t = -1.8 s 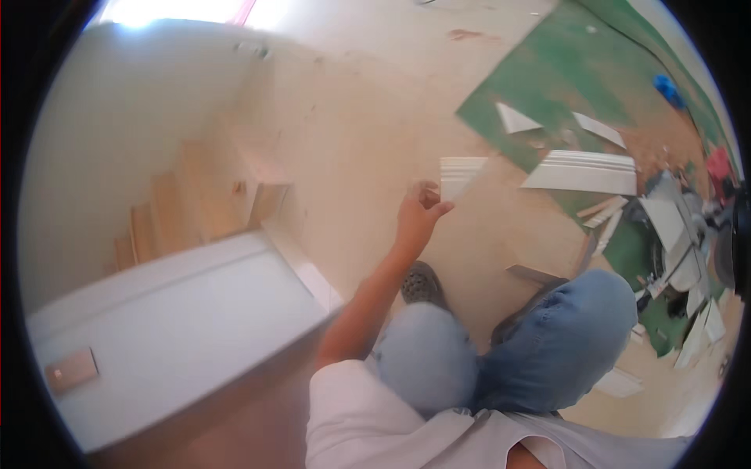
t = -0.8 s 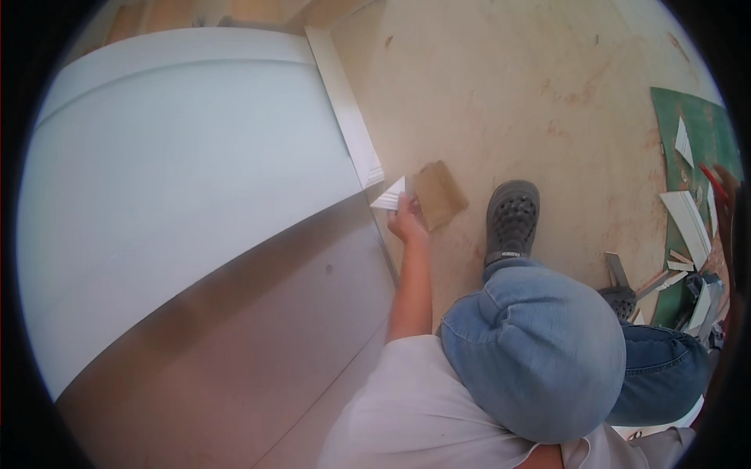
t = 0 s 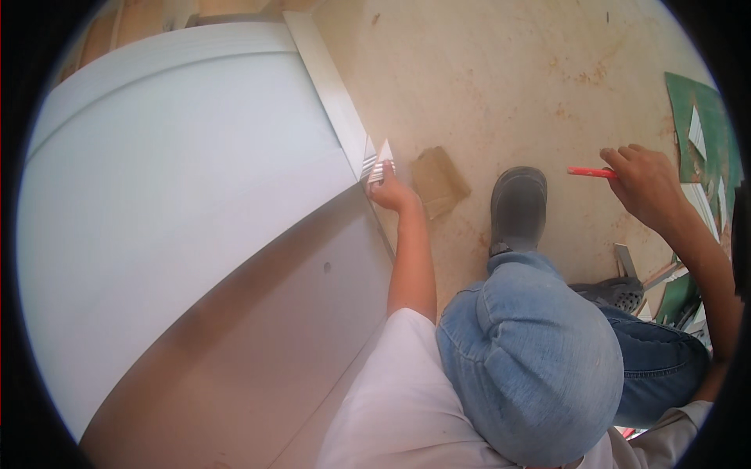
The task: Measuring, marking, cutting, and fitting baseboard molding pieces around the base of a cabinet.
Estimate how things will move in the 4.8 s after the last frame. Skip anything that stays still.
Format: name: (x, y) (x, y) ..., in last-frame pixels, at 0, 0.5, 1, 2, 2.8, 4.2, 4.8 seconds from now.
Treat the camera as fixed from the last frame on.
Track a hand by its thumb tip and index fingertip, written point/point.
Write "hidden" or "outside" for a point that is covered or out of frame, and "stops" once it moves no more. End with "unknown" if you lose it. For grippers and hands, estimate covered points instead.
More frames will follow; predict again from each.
small triangular white molding piece: (383, 162) (380, 152) (379, 152) (380, 151) (373, 153) (408, 106) (408, 106)
red carpenter pencil: (593, 172) (594, 174) (590, 177) (592, 177) (593, 178) (580, 190) (580, 189)
left hand: (383, 161)/(382, 166) (380, 156)/(380, 160) (377, 158)/(382, 162) (387, 159)/(388, 162) (379, 161)/(386, 163) (368, 163)/(381, 176) (364, 160)/(380, 173)
right hand: (615, 178)/(611, 159) (616, 180)/(614, 165) (611, 182)/(610, 169) (613, 183)/(612, 172) (610, 184)/(610, 174) (601, 197)/(605, 192) (600, 197)/(604, 191)

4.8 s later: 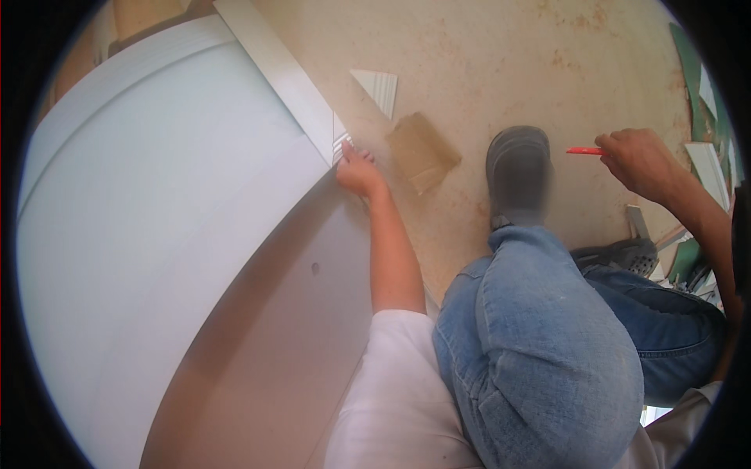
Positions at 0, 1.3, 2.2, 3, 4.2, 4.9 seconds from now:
small triangular white molding piece: (340, 136) (312, 158) hidden hidden hidden hidden
red carpenter pencil: (586, 150) (550, 149) (638, 316) (698, 267) (643, 286) (662, 292)
long white baseboard piece: (708, 171) (708, 171) (708, 171) (708, 171) (723, 175) (711, 255)
left hand: (341, 141)/(361, 150) (324, 147)/(357, 152) (529, 40)/(519, 37) unknown
right hand: (609, 159)/(613, 152) (600, 160)/(604, 153) (630, 319)/(622, 320) (704, 247)/(699, 241) (644, 283)/(642, 275) (661, 293)/(654, 286)

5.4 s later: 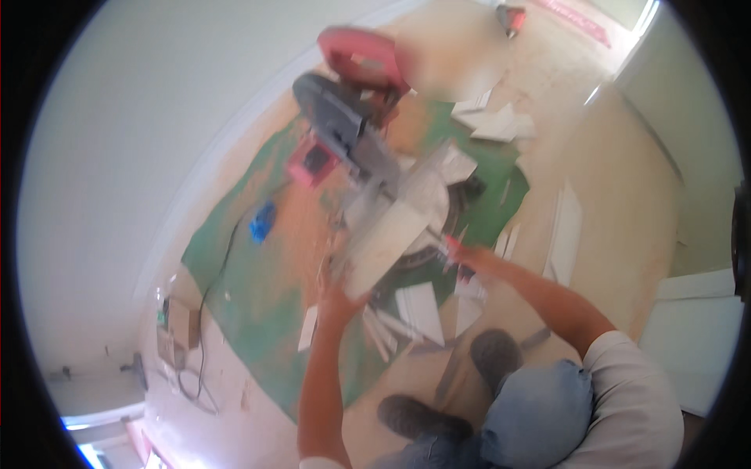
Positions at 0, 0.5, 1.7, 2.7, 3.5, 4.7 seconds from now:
red carpenter pencil: (452, 245) (425, 272) (496, 213) (461, 77) (490, 166) (487, 204)
red and gray miter saw: (375, 158) (388, 168) (391, 162) (395, 175) (390, 206) (399, 204)
left hand: (367, 295)/(349, 261) (371, 294)/(353, 261) (371, 287)/(347, 258) (379, 284)/(351, 258) stops
right hand: (450, 248)/(451, 268) (415, 274)/(417, 292) (482, 216)/(475, 213) (423, 74)/(433, 73) (443, 182)/(459, 158) (443, 214)/(459, 187)

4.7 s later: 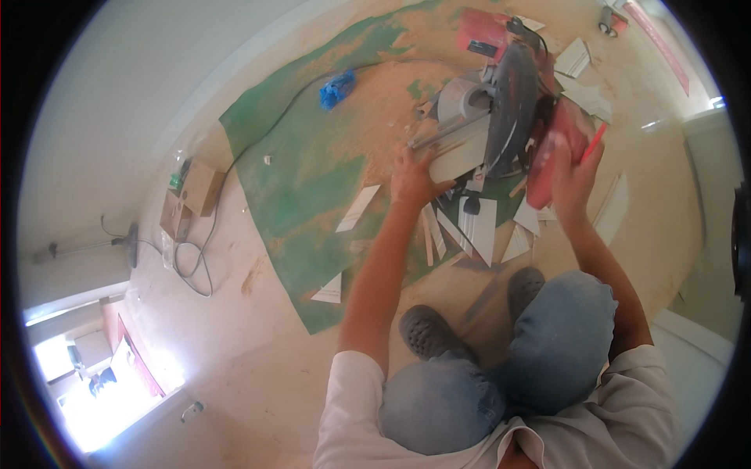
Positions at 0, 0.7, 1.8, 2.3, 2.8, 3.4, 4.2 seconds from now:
red carpenter pencil: (594, 143) hidden (520, 190) (471, 193) (526, 186) (532, 180) (656, 72)
long white baseboard piece: (458, 155) (465, 173) (455, 151) (457, 147) (460, 148) (458, 147) (468, 140)
red and gray miter saw: (510, 111) (502, 80) (493, 88) (493, 89) (483, 84) stops
left hand: (449, 185)/(430, 147) (443, 211)/(443, 164) (449, 183)/(433, 146) (449, 186)/(430, 148) (451, 185)/(434, 148) (447, 182)/(430, 145) (457, 176)/(443, 146)
right hand: (557, 134)/(573, 120) outside/(573, 2) (517, 192)/(513, 191) (453, 206)/(454, 199) (520, 213)/(512, 201) (525, 207)/(515, 193) (642, 77)/(632, 71)

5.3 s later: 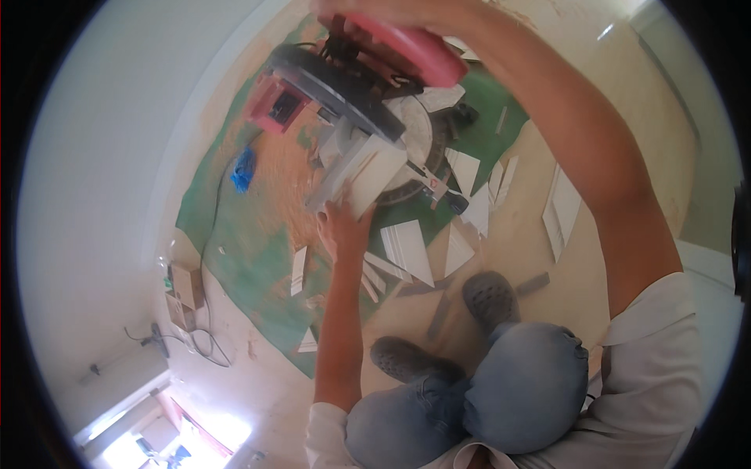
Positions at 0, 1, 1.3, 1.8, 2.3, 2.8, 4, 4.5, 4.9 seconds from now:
red carpenter pencil: hidden outside (377, 8) (396, 40) (396, 41) (384, 17) (404, 50) (392, 24) (377, 12)
long white baseboard piece: (371, 176) (355, 197) (351, 201) (345, 209) stops
red and gray miter saw: (358, 111) (352, 131) (345, 138) (347, 149) (345, 152) (341, 149) (344, 154) (341, 151) (335, 149)
left hand: (371, 208)/(346, 182) (364, 210)/(338, 185) (364, 211)/(338, 186) (362, 213)/(335, 194) (363, 212)/(333, 194) (361, 214)/(334, 196) (359, 214)/(334, 194) stops
right hand: (322, 3)/outside (379, 49)/(381, 37) (390, 64)/(394, 49) (411, 85)/(410, 57) (408, 94)/(414, 68) (400, 72)/(403, 57) (418, 93)/(421, 71) (408, 78)/(408, 61) (398, 67)/(398, 56)

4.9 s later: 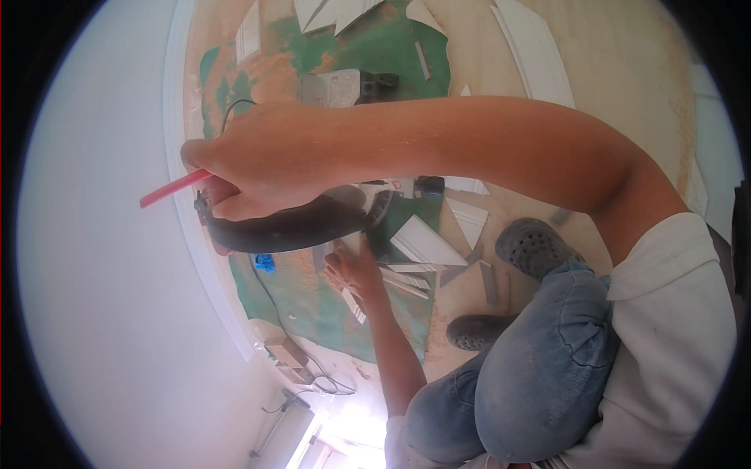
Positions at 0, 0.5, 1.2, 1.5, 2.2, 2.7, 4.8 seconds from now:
red carpenter pencil: (175, 188) (189, 185) (219, 180) (232, 177) (161, 183) hidden hidden
long white baseboard piece: (349, 244) (348, 245) (348, 246) (348, 246) (348, 235) (348, 222) hidden
red and gray miter saw: (296, 220) (299, 221) (302, 219) (304, 219) (291, 207) (255, 219) (353, 433)
small triangular white molding piece: hidden hidden hidden hidden hidden (338, 151) (493, 369)
left hand: (363, 236)/(329, 235) (363, 236)/(329, 235) (364, 236)/(329, 236) (364, 235)/(329, 235) (368, 235)/(329, 231) (373, 243)/(338, 238) (514, 372)/(512, 379)
right hand: (233, 201)/(230, 179) (243, 203)/(243, 178) (265, 204)/(246, 164) (275, 207)/(268, 169) (213, 205)/(210, 173) (139, 174)/(134, 164) unknown

